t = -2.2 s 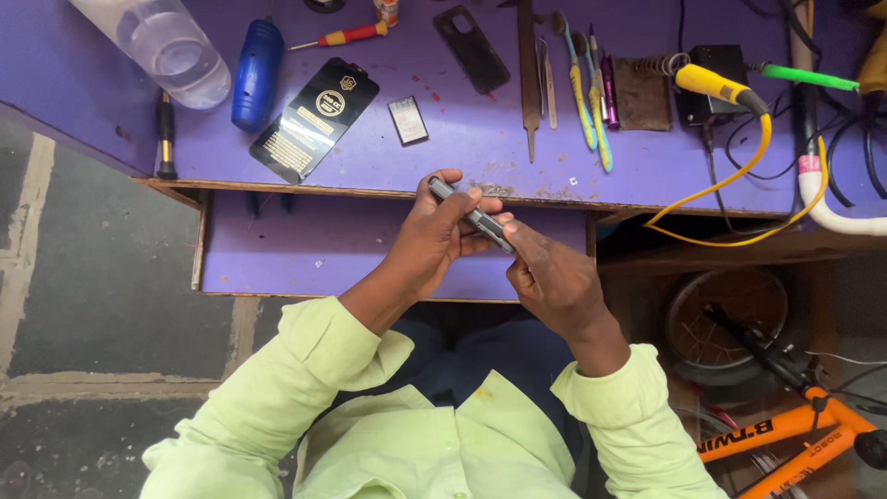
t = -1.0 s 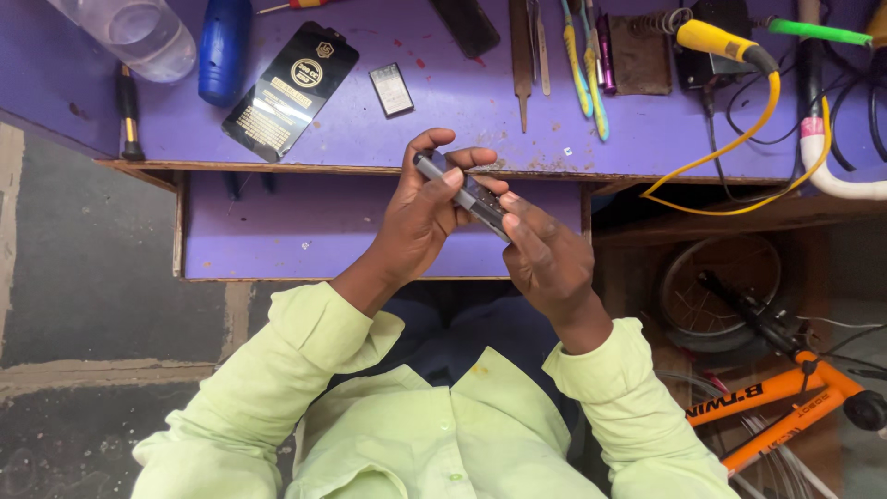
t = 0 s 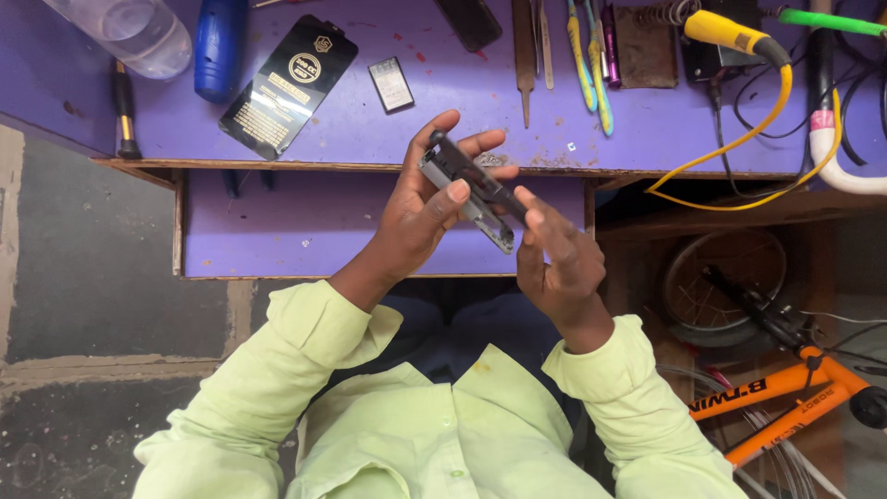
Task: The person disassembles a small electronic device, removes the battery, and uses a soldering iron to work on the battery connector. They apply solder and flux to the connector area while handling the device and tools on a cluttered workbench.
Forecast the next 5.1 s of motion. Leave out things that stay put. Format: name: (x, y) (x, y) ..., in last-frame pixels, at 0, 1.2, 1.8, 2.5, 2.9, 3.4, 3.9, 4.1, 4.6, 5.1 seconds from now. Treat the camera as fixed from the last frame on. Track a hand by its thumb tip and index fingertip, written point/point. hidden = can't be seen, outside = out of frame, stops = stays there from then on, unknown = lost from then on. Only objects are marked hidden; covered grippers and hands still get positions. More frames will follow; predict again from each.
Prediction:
black phone body with circuit board: (480, 179) (512, 149) (511, 149) (488, 189) (485, 195) (486, 196) (484, 195) (483, 191) (479, 188) (463, 182)
gray plastic phone frame: (467, 205) (401, 142) (344, 83) (337, 105) stops
left hand: (460, 186)/(454, 112) (367, 115)/(403, 104) (336, 77)/(263, 41) (449, 215)/(443, 136) (447, 217)/(439, 144) (448, 214)/(437, 153) (447, 211)/(435, 151) (446, 206)/(434, 148) (442, 204)/(425, 137) (435, 186)/(442, 151)
right hand: (526, 225)/(534, 208) (553, 200)/(568, 168) (554, 200)/(567, 167) (556, 210)/(551, 175) (556, 211)/(549, 178) (556, 216)/(552, 180) (553, 221)/(552, 186) (552, 220)/(550, 185) (546, 222)/(546, 188) (502, 245)/(519, 208)

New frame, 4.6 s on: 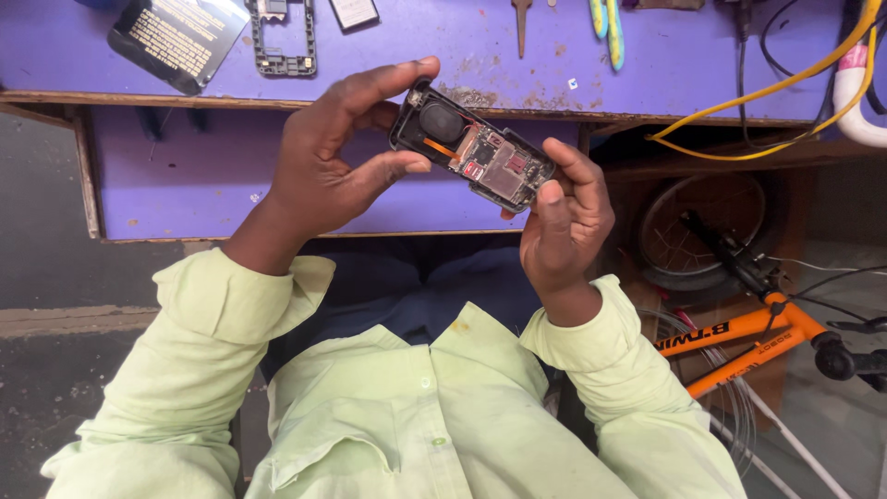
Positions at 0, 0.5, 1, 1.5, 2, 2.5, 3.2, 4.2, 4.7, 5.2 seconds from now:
black phone body with circuit board: (473, 146) (451, 135) (449, 137) (449, 134) (427, 108) (445, 128) (441, 138) (427, 124) (429, 138) (426, 137)
curved metal tweezers: outside outside outside outside outside outside outside (553, 196) (536, 255) (535, 247)
left hand: (426, 166)/(405, 77) (417, 143)/(425, 93) (417, 143)/(438, 110) (415, 149)/(437, 120) (410, 120)/(418, 94) (423, 128)/(431, 111) (414, 127)/(441, 115) (396, 129)/(430, 93) (400, 148)/(434, 104) (395, 147)/(432, 104)
right hand: (551, 189)/(551, 145) (496, 215)/(516, 167) (489, 220)/(508, 174) (487, 216)/(506, 172) (530, 153)/(531, 130) outside outside (560, 155)/(557, 134) (543, 284)/(525, 212) (501, 232)/(515, 202)

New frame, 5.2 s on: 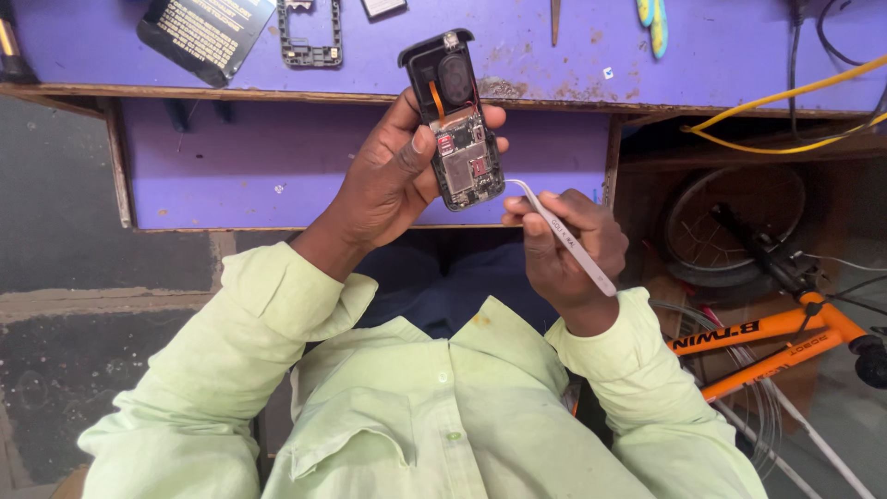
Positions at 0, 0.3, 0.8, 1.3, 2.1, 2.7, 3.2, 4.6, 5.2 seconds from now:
curved metal tweezers: (565, 237) (550, 241) (544, 244) (555, 233) (552, 249) (517, 264) (516, 262) (524, 265) (575, 255)
left hand: (422, 132)/(460, 87) (424, 135)/(461, 88) (436, 153)/(466, 99) (438, 157)/(465, 103) (435, 145)/(460, 99) (432, 150)/(460, 99) (431, 149)/(457, 105) (470, 186)/(466, 102) (436, 186)/(456, 88)
right hand: (528, 220)/(543, 190) (512, 210)/(536, 200) (504, 203)/(524, 204) (502, 197)/(518, 190) (512, 210)/(525, 208) (478, 242)/(489, 234) (478, 236)/(486, 243) (484, 231)/(490, 237) (527, 267)/(548, 216)

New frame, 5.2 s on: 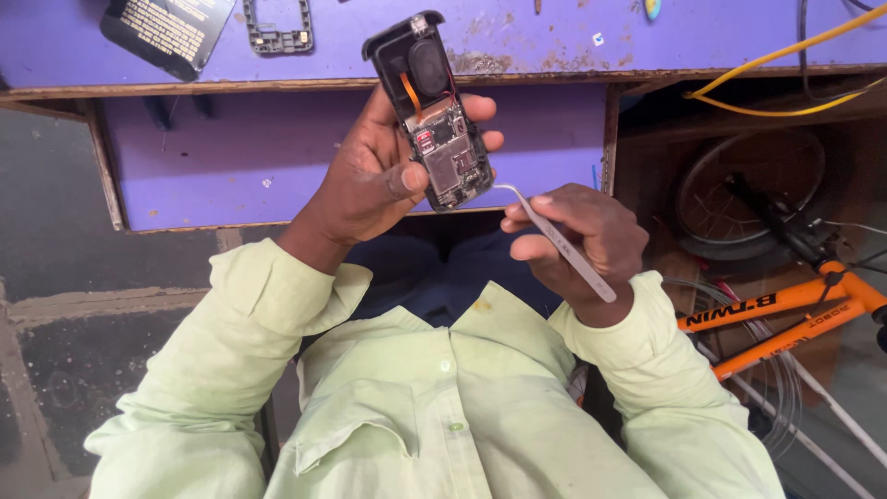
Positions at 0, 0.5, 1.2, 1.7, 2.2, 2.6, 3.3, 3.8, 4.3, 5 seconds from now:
black phone body with circuit board: (430, 112) (430, 111) (426, 111) (420, 121) (437, 136) (449, 147) (458, 137) stops
curved metal tweezers: (560, 243) (547, 237) (556, 234) (567, 237) (536, 233) (570, 206) (598, 174) (592, 161) (576, 221) (589, 192)
left hand: (418, 174)/(436, 68) (430, 182)/(437, 81) (431, 183)/(435, 83) (437, 190)/(440, 85) (454, 203)/(453, 105) (466, 212)/(467, 121) (464, 206)/(477, 106) (468, 204)/(484, 110) (459, 206)/(484, 114) (457, 206)/(482, 115)
right hand: (518, 255)/(539, 200) (487, 238)/(521, 194) (514, 210)/(523, 191) (520, 214)/(535, 188) (505, 185)/(514, 182) (518, 184)/(529, 167) (555, 173)/(538, 172) (559, 167)/(536, 171) (526, 209)/(532, 202) (554, 197)/(540, 195)

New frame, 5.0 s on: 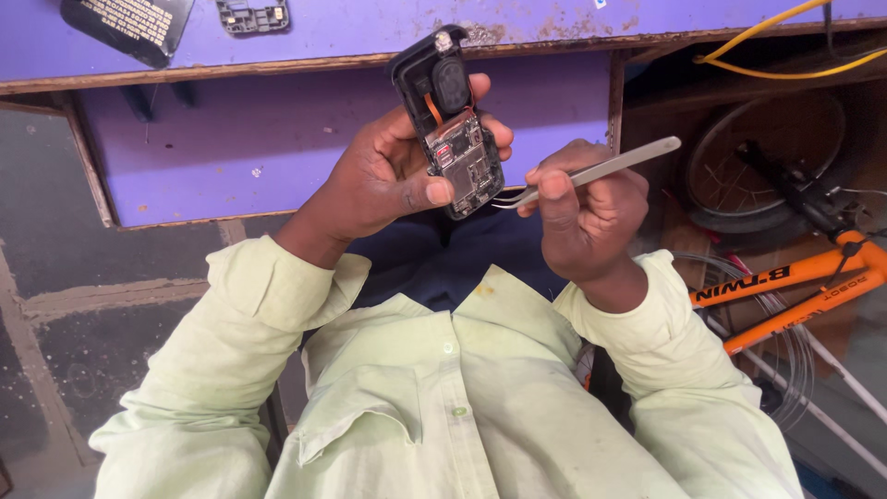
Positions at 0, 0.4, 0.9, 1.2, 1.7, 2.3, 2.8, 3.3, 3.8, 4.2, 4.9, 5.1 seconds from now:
black phone body with circuit board: (446, 123) (456, 132) (457, 132) (455, 133) (466, 139) (469, 123) (454, 124) (469, 128) (477, 137) (480, 140) (481, 132) (485, 140)
curved metal tweezers: (590, 173) (575, 141) (574, 138) (571, 148) (562, 149) (620, 197) (584, 206) (658, 169) (588, 155) (589, 153) (569, 187) (596, 165)
left hand: (447, 195)/(473, 95) (457, 204)/(480, 102) (456, 202)/(481, 101) (459, 203)/(484, 94) (465, 211)/(489, 112) (474, 196)/(501, 105) (439, 176)/(478, 107) (439, 154)/(496, 102) (442, 160)/(500, 108) (445, 163)/(506, 115) (436, 144)/(502, 119) (443, 157)/(509, 127)
right hand: (551, 180)/(539, 178) (537, 154)/(527, 163) (536, 152)/(530, 156) (524, 158)/(530, 163) (516, 164)/(521, 166) (572, 184)/(574, 170) (532, 209)/(543, 193) (626, 178)/(606, 153) (527, 168)/(566, 137) (536, 153)/(566, 133) (509, 186)/(541, 180) (537, 164)/(574, 150)

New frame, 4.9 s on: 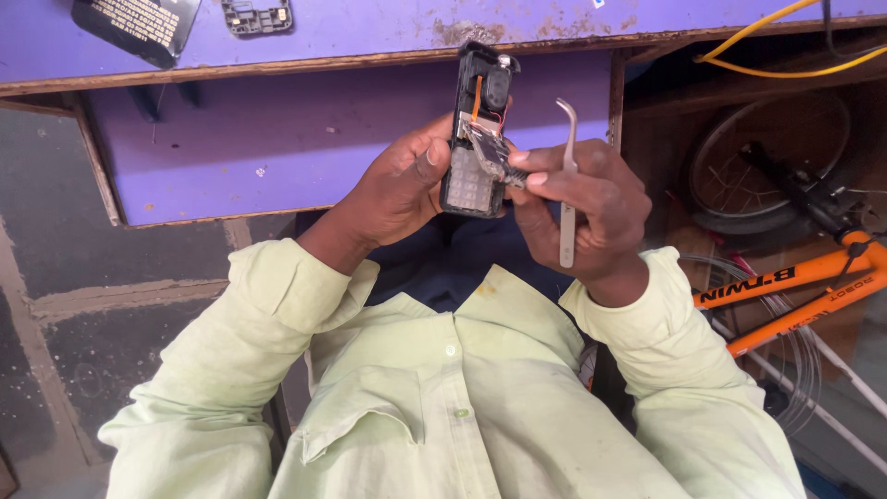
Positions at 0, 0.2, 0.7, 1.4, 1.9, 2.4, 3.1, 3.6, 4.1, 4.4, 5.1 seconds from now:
black phone body with circuit board: (481, 130) (485, 139) (485, 141) (467, 113) (470, 131) (468, 131) (476, 147) (479, 157) (481, 156) (477, 158) (486, 153)
curved metal tweezers: (568, 186) (596, 163) (603, 153) (491, 204) (583, 175) (591, 177) (600, 183) (595, 183) (588, 177) (585, 175) (604, 155)
left hand: (435, 143)/(502, 118) (443, 156)/(509, 126) (441, 152)/(513, 131) (420, 108)/(487, 104) (451, 128)/(496, 108) (459, 131)/(493, 86) (469, 146)/(497, 116) (477, 157)/(506, 122) stops
right hand: (509, 185)/(541, 179) (537, 163)/(573, 148) (552, 156)/(583, 136) (453, 216)/(465, 201) (557, 175)/(575, 120) (567, 152)/(569, 129) (577, 162)/(583, 141) (573, 155)/(579, 135) (562, 150)/(571, 130) (562, 148)/(564, 132) (574, 128)/(565, 125)

